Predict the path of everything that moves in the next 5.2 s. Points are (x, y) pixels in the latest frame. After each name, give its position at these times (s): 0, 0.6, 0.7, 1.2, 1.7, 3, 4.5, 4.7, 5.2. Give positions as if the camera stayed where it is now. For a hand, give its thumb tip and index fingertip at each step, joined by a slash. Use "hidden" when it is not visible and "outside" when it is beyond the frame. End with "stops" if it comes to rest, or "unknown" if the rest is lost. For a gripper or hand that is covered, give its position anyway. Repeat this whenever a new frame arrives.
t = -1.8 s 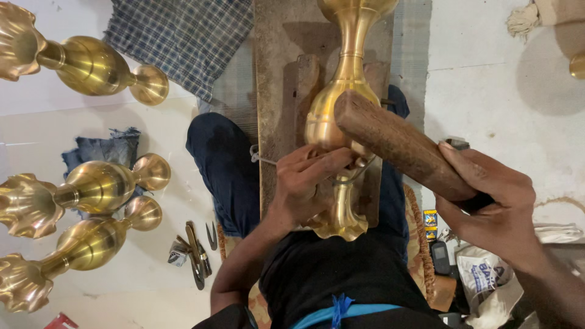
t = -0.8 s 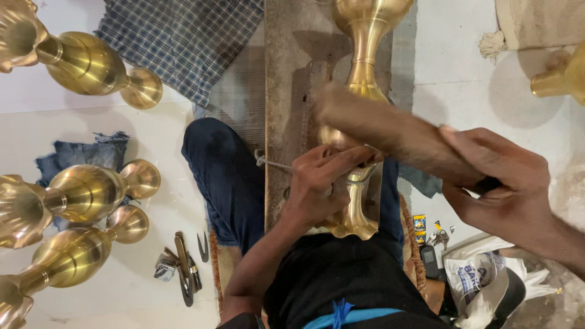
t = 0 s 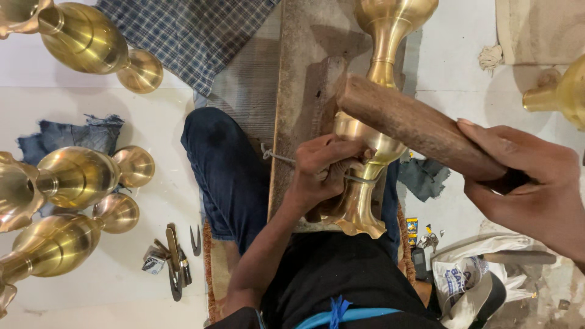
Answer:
wooden mallet stick: (425, 131) (403, 119) (390, 130) (379, 131) (354, 259) (427, 182) (427, 170) (402, 178) (443, 144)
small metal chisel: (362, 155) (366, 148) (361, 147) (334, 145) (321, 167) (396, 154) (387, 158) (370, 152) (388, 151)
brass vase with fluted rim: (373, 119) (373, 119) (373, 119) (373, 119) (373, 118) (380, 104) stops
left hand: (354, 156)/(365, 147) (353, 161)/(365, 147) (347, 164)/(363, 143) (331, 156)/(330, 135) (333, 180)/(317, 153) (367, 172)/(409, 149) (359, 173)/(402, 153) (359, 177)/(401, 155) (353, 177)/(389, 144)
right hand: (474, 188)/(463, 121) (473, 173)/(426, 118) (464, 168)/(419, 106) (423, 181)/(395, 118) (379, 253)/(380, 223) (414, 220)/(440, 186) (427, 214)/(450, 175) (428, 216)/(451, 177) (439, 197)/(455, 150)

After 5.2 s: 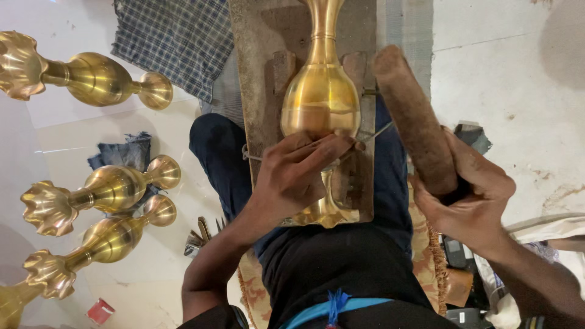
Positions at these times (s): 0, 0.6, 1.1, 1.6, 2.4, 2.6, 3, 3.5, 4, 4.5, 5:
wooden mallet stick: (418, 125) (412, 130) (390, 131) (371, 130) (373, 130) (370, 120) (370, 115) (376, 95) (351, 115) (324, 219) (418, 143)
small metal chisel: (347, 143) (347, 148) hidden hidden hidden hidden hidden (334, 133) (314, 133) (297, 134) (279, 169)
brass vase with fluted rim: (321, 101) (321, 101) (321, 101) (321, 101) (321, 101) (321, 101) (321, 101) (321, 101) (321, 101) (321, 101) (335, 92)
left hand: (319, 173)/(339, 138) (316, 168)/(339, 139) (332, 160)/(336, 129) (337, 164)/(331, 134) (324, 153)/(330, 133) (332, 159)/(331, 128) (326, 151)/(324, 126) (319, 141)/(326, 126) (318, 140)/(322, 125) (304, 142)/(287, 124) (289, 185)/(271, 151)
right hand: (422, 187)/(428, 133) (429, 187)/(442, 132) (436, 171)/(418, 118) (440, 165)/(411, 103) (445, 153)/(401, 104) (447, 159)/(398, 98) (453, 149)/(387, 89) (441, 140)/(378, 76) (432, 123)/(351, 76) (373, 224)/(354, 198) (364, 197)/(370, 190)

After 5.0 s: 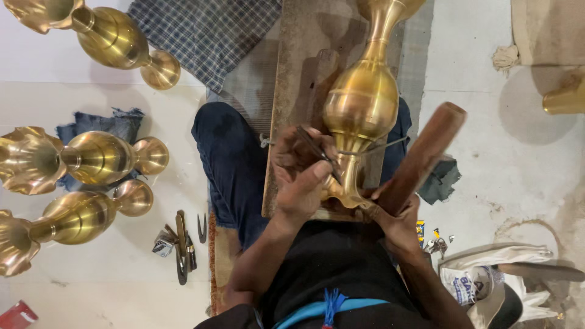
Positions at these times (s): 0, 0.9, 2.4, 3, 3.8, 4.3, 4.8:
wooden mallet stick: (420, 158) (408, 173) (435, 135) (443, 137) (431, 122) (433, 99) (400, 118)
small metal chisel: (319, 153) (376, 141) (379, 142) (380, 145) (360, 129) (358, 133) (353, 138)
left hand: (326, 168)/(315, 134) (347, 158)/(395, 140) (344, 167)/(373, 137) (348, 156)/(382, 132) (347, 148)/(361, 117) (338, 143)/(356, 119) (348, 146)/(356, 124)
right hand: (366, 202)/(372, 197) (407, 214)/(428, 179) (437, 182)/(451, 128) (460, 175)/(472, 125) (475, 174)/(457, 105) (478, 152)/(451, 81) (474, 140)/(414, 88)

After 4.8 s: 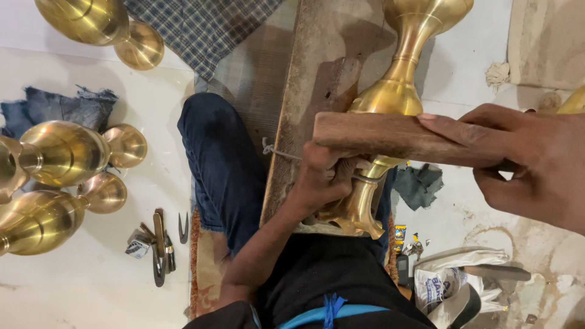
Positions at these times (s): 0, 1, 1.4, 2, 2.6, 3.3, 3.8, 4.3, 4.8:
wooden mallet stick: (413, 140) (407, 187) (413, 194) (443, 183) (470, 148) (421, 166) (412, 165) (415, 148) (418, 150)
small metal chisel: (366, 158) (360, 174) (387, 168) (391, 168) (394, 160) (393, 164) (386, 159) (380, 154) hidden
brass vase with fluted rim: (388, 108) (377, 118) (390, 116) stops
left hand: (356, 162)/(369, 142) (363, 189)/(358, 151) (357, 184)/(409, 156) (357, 170)/(406, 161) (357, 183)/(406, 154) (357, 184)/(398, 154) (361, 176)/(393, 162) (357, 179)/(387, 146) (361, 179)/(388, 145)
right hand: (484, 172)/(433, 113) (363, 222)/(365, 207) (363, 226)/(368, 213) (423, 222)/(449, 190) (447, 204)/(480, 158) (437, 212)/(456, 172) (442, 209)/(449, 163) (459, 201)/(456, 146) (480, 190)/(469, 149)

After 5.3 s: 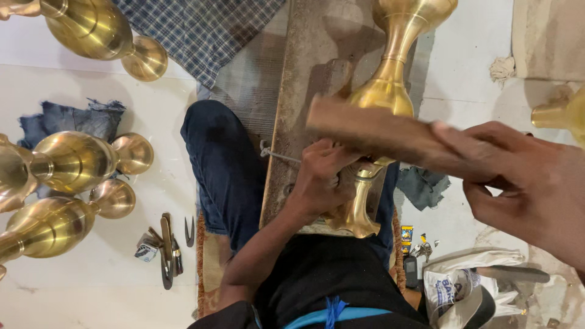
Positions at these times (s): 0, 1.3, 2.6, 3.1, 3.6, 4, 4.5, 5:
wooden mallet stick: (407, 142) (411, 113) (416, 103) (482, 259) (424, 188) (418, 174) (417, 185) (476, 189)
small metal chisel: hidden (363, 140) (357, 144) (299, 129) (428, 129) (421, 143) (421, 158) (412, 152)
brass vase with fluted rim: (381, 105) (381, 105) (381, 105) (371, 115) (377, 120) stops
left hand: (366, 171)/(374, 145) (356, 152)/(365, 132) (349, 150)/(354, 137) (306, 141)/(297, 108) (403, 139)/(440, 115) (401, 134)/(434, 131) (408, 139)/(428, 147) (375, 146)/(413, 140)
right hand: (479, 189)/(442, 132) (477, 158)/(442, 90) (479, 154)/(455, 90) (382, 211)/(393, 210) (367, 204)/(378, 194) (382, 206)/(389, 206) (382, 217)/(392, 215) (415, 207)/(426, 212)

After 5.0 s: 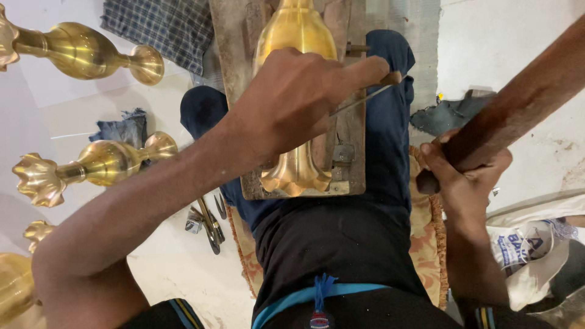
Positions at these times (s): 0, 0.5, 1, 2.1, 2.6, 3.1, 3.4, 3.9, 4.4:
wooden mallet stick: (512, 108) (424, 105) (418, 133) (463, 126) (410, 100) (419, 109) (454, 141) (427, 137) (426, 135)
small metal chisel: (379, 80) (370, 85) (370, 75) (374, 91) (375, 96) (376, 101) (376, 104) (371, 95) (370, 98)
left hand: (332, 86)/(375, 65) (331, 96)/(374, 73) (333, 81)/(387, 54) (331, 93)/(372, 80) (316, 106)/(337, 81) (327, 97)/(359, 72) (341, 96)/(380, 86) (331, 76)/(389, 74) (333, 84)/(389, 75)
right hand: (426, 149)/(442, 153) (426, 159)/(433, 152) (385, 182)/(395, 177) (413, 166)/(420, 170) (460, 149)/(478, 123) (443, 143)/(459, 135) (405, 178)/(412, 173) (389, 180)/(399, 176) (403, 167)/(411, 169)

